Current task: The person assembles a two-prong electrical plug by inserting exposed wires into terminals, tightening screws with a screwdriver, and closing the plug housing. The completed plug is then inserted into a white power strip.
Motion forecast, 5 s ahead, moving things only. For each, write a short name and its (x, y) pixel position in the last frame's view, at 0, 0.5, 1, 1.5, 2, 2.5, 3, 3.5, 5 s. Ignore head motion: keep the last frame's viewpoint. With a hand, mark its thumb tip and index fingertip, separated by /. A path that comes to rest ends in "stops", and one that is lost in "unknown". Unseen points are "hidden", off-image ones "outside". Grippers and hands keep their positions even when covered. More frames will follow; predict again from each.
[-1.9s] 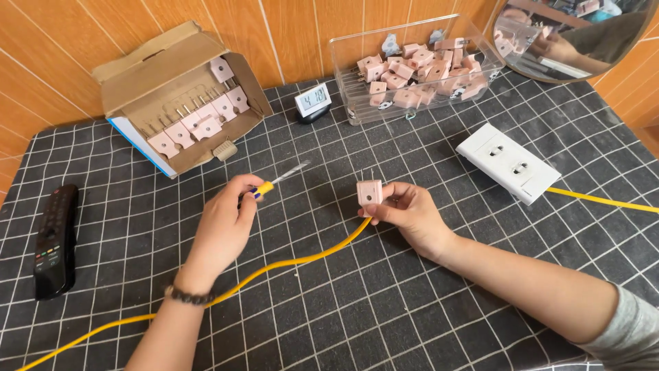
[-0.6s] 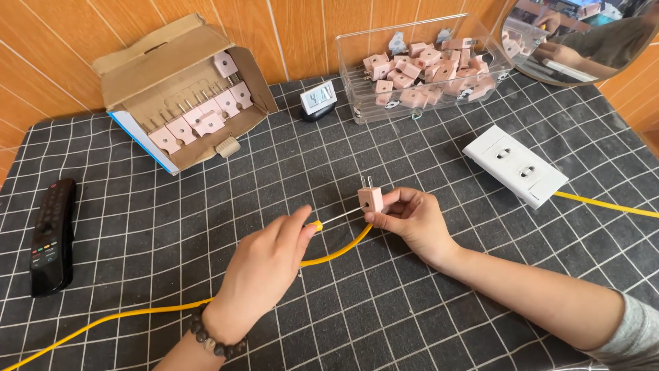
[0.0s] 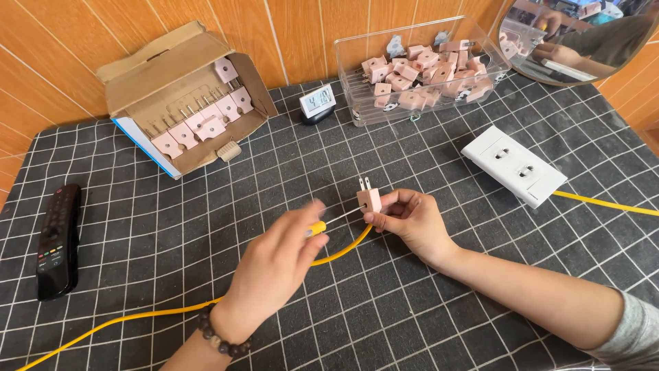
yellow-handled screwdriver: (320, 227) (314, 229) (318, 227) (321, 227) (316, 225) (322, 228) (311, 220) (314, 224) (287, 221)
pink plug with yellow cord: (370, 201) (365, 203) (364, 204) (364, 203) (365, 201) (364, 202) (363, 205) (366, 201) (362, 265)
left hand: (316, 237)/(312, 211) (311, 237)/(309, 214) (300, 238)/(319, 245) (318, 239)/(325, 230) (317, 240)/(315, 211) (315, 241)/(326, 232) (306, 231)/(316, 219) (307, 234)/(319, 221) (356, 272)/(365, 243)
right hand: (367, 219)/(373, 209) (366, 219)/(370, 212) (364, 220)/(368, 214) (365, 218)/(369, 212) (366, 214)/(368, 210) (366, 214)/(371, 214) (366, 219)/(371, 216) (366, 214)/(372, 213) (362, 251)/(351, 262)

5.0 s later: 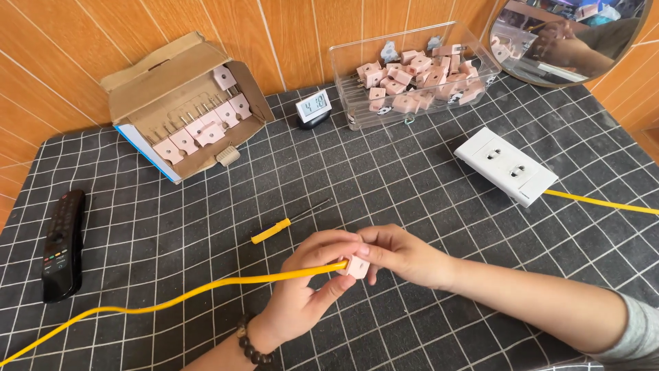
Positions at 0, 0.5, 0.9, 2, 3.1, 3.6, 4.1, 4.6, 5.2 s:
pink plug with yellow cord: (356, 267) (343, 258) (331, 240) (337, 250) stops
white power strip with yellow cord: (506, 166) (497, 167) (361, 238) (357, 248) stops
left hand: (349, 274)/(358, 245) (340, 270)/(341, 246) (332, 252)/(329, 230) (347, 284)/(331, 221) (348, 283)/(331, 219) (349, 282)/(332, 219) (348, 280)/(339, 229) (348, 281)/(334, 218) (348, 281)/(337, 225)
right hand: (357, 253)/(347, 264) (475, 190)/(505, 167) (373, 267)/(354, 211) (374, 284)/(354, 214) (372, 280)/(353, 214) (372, 280)/(354, 211) (372, 279)/(353, 215) stops

